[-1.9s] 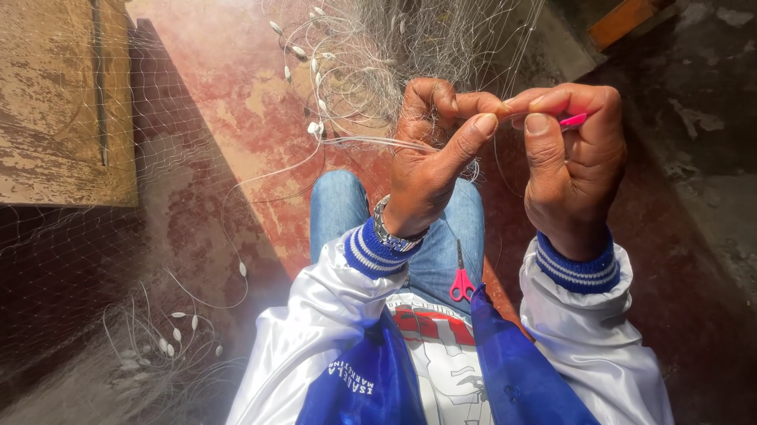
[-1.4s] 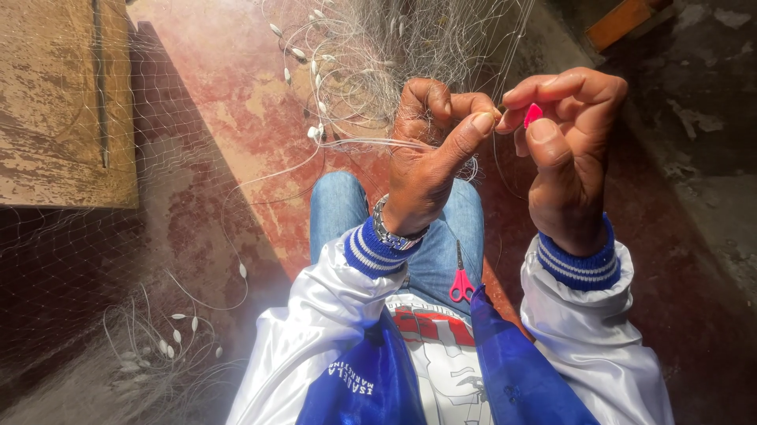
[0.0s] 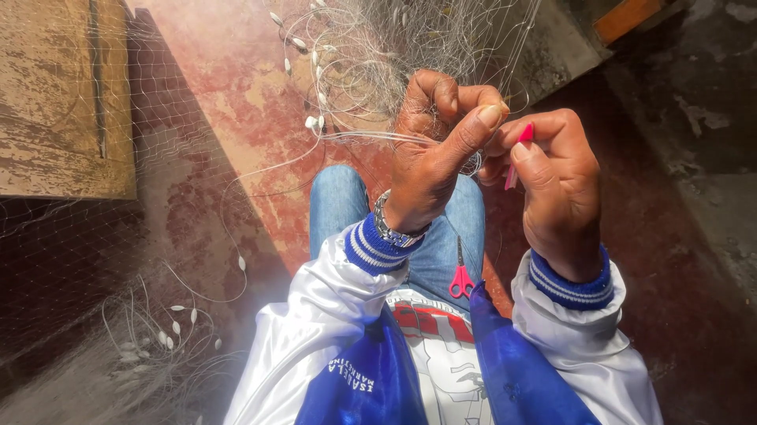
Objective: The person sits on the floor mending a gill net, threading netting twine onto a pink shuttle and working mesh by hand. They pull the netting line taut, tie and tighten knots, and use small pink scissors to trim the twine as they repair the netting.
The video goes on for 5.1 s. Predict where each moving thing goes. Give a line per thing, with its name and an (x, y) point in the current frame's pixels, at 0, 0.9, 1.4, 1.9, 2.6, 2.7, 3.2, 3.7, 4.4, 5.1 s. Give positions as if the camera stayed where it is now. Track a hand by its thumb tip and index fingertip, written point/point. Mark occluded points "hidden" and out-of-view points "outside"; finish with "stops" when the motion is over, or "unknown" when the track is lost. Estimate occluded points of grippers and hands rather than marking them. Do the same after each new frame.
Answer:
pink netting shuttle: (519, 153) (640, 251) (689, 240) (522, 249) (492, 140) (492, 139) (554, 184) (736, 233) (492, 194) (461, 212)
gill net with floats: (444, 53) (440, 54) (441, 53) (466, 36) (474, 46) (475, 47) (477, 43) (475, 43) outside outside
left hand: (490, 114)/(447, 112) (494, 114)/(446, 113) (489, 120)/(444, 120) (472, 130)/(464, 120) (447, 136)/(443, 125) (451, 138)/(444, 128) (479, 149)/(458, 127) (474, 147)/(450, 120) (429, 105)/(405, 90) (421, 101)/(385, 99)
right hand: (521, 143)/(511, 141) (673, 294)/(639, 257) (688, 253)/(667, 223) (529, 253)/(508, 240) (491, 141)/(492, 125) (490, 141)/(492, 124) (578, 216)/(541, 189) (756, 249)/(721, 210) (497, 208)/(488, 188) (460, 224)/(438, 213)

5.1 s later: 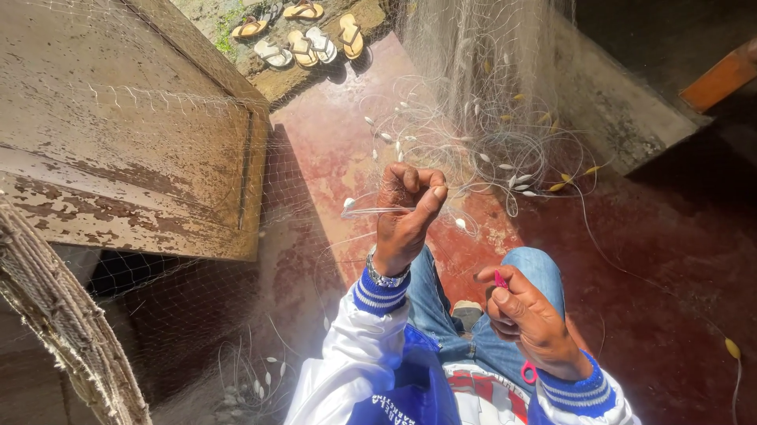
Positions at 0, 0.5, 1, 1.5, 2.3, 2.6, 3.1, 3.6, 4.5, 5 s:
pink netting shuttle: (500, 281) (544, 281) (585, 246) (665, 216) (536, 184) (504, 193) (661, 263) (662, 286) (597, 195) (529, 146)
gill net with floats: (471, 106) (470, 107) (457, 116) (451, 129) (462, 126) (456, 123) (510, 133) (520, 133) (460, 130) (466, 127)
left hand: (441, 190)/(413, 190) (450, 188)/(422, 194) (421, 191)/(399, 200) (459, 201)/(440, 200) (470, 189)/(486, 170) (438, 185)/(443, 176) (507, 178)/(536, 162) (512, 173)/(530, 169) (448, 175)/(465, 199) (459, 173)/(474, 197)
right hand: (498, 292)/(479, 281) (526, 296)/(514, 291) (564, 262)/(552, 255) (637, 231)/(621, 228) (531, 182)/(514, 165) (492, 201)/(489, 212) (627, 258)/(631, 282) (625, 282)/(629, 302) (609, 196)/(598, 191) (523, 159)/(548, 121)

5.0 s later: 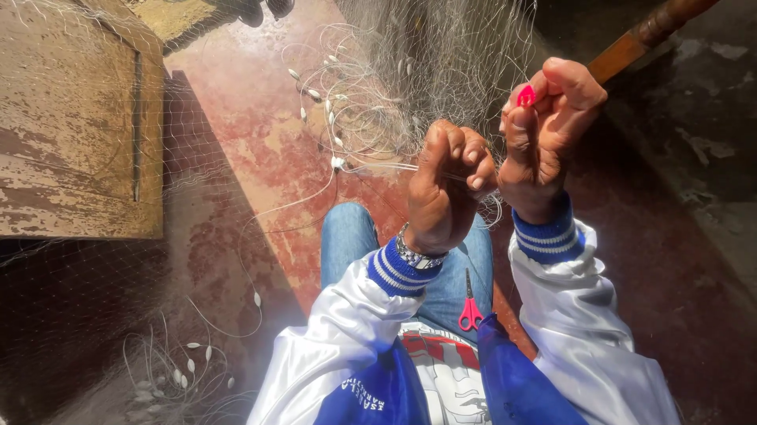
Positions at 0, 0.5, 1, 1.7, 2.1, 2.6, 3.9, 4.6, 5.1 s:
pink netting shuttle: (526, 98) (526, 256) (516, 151) (633, 222) (569, 204) (517, 223) (478, 125) (486, 128) (608, 101)
gill net with floats: (450, 73) (442, 79) (446, 79) (438, 78) (436, 83) (438, 86) (416, 78) stops
left hand: (440, 128)/(453, 157) (436, 131)/(453, 152) (425, 127)/(443, 145) (443, 133)/(453, 152) (434, 137)/(442, 151) (429, 139)/(439, 148) (445, 127)/(420, 151) (452, 124)/(429, 148) (459, 127)/(434, 146)
right hand: (520, 112)/(549, 69) (537, 266)/(514, 266) (522, 157)/(509, 152) (665, 246)/(650, 230) (545, 202)/(536, 178) (496, 218)/(488, 191) (482, 127)/(484, 113) (481, 137)/(497, 111) (679, 116)/(652, 90)

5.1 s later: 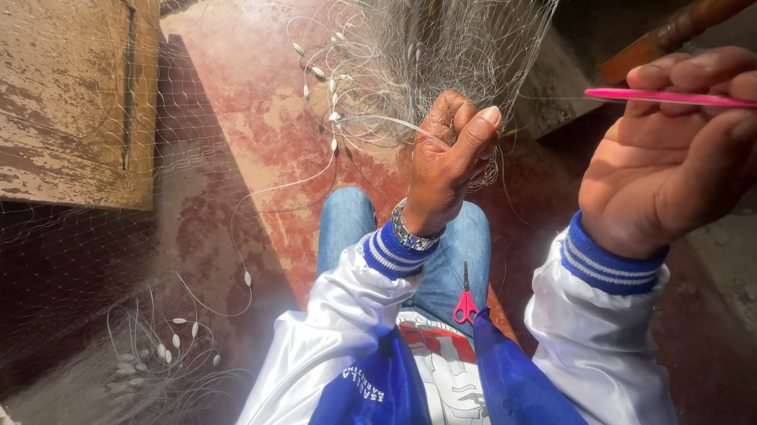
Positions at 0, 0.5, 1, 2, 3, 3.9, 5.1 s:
pink netting shuttle: (669, 98) (739, 128) (655, 196) (494, 149) (554, 205) (559, 169) (455, 232)
gill net with floats: (455, 57) (449, 59) (444, 60) (438, 58) (474, 75) (459, 75) (464, 75)
left hand: (493, 114)/(462, 133) (476, 115)/(445, 132) (465, 114)/(435, 131) (441, 118)/(435, 115) (470, 139)/(453, 110) (484, 152)/(460, 135) (520, 168)/(478, 141)
right hand: (752, 118)/(719, 89) (708, 122)/(699, 114) (614, 182)/(628, 182) (456, 159)/(444, 138) (526, 202)/(520, 194) (560, 176)/(560, 153) (449, 248)/(434, 239)

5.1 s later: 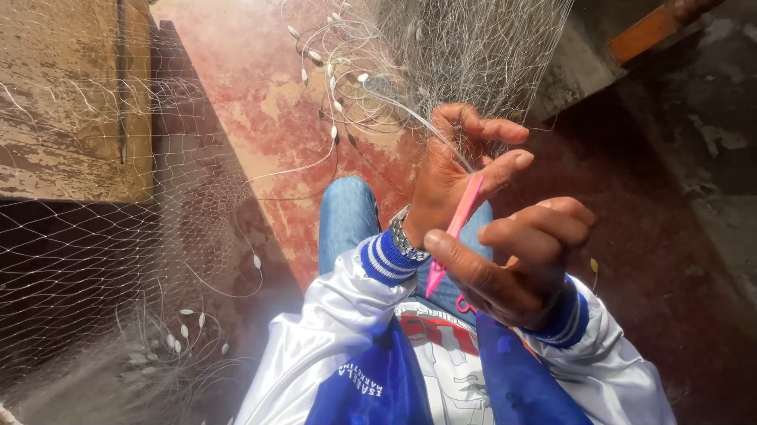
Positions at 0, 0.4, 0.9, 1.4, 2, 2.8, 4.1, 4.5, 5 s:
pink netting shuttle: (454, 234) (554, 193) (534, 118) (487, 210) (422, 293) (390, 341) (607, 183) (604, 138) (516, 141)
left hand: (524, 161)/(479, 133) (462, 112)/(459, 120) (467, 124)/(470, 131) (479, 120)/(481, 132) (471, 135)/(462, 121) (485, 147)/(468, 132) (472, 119)/(474, 122) (465, 121)/(470, 136) (468, 122)/(475, 130)
right hand: (447, 251)/(432, 241) (559, 215)/(555, 163) (548, 121)/(541, 101) (500, 215)/(482, 181) (427, 294)/(404, 286) (397, 318)/(376, 327) (599, 173)/(609, 144) (615, 142)/(612, 100) (522, 140)/(525, 124)

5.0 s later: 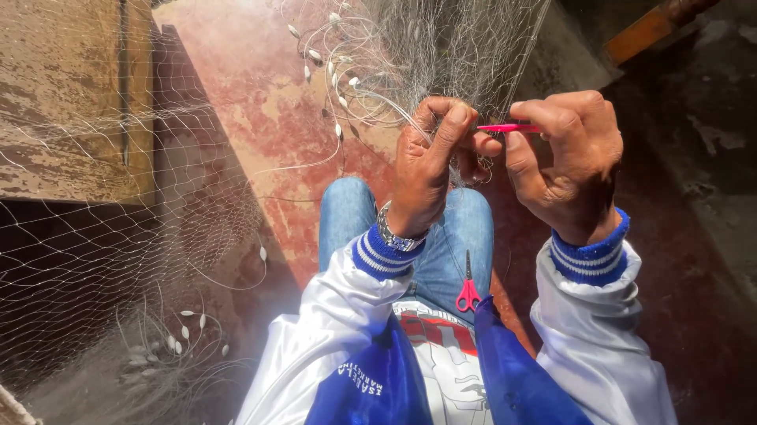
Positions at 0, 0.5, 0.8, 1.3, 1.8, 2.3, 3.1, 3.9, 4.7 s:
pink netting shuttle: (509, 128) (511, 142) (719, 193) (740, 279) (661, 296) (582, 222) (580, 215) (504, 166) (630, 304)
left hand: (462, 109)/(469, 118) (482, 116)/(485, 121) (476, 114)/(479, 115) (475, 116)/(472, 112) (490, 133)/(472, 109) (423, 99)/(439, 86) (421, 110)/(437, 109) (436, 149)/(444, 159) (493, 158)/(449, 162)
right hand: (515, 126)/(517, 110) (515, 148)/(505, 135) outside/(734, 171) outside/(683, 280) (650, 310)/(635, 286) (584, 233)/(578, 215) (582, 224)/(579, 208) (512, 173)/(506, 163) (640, 341)/(642, 323)

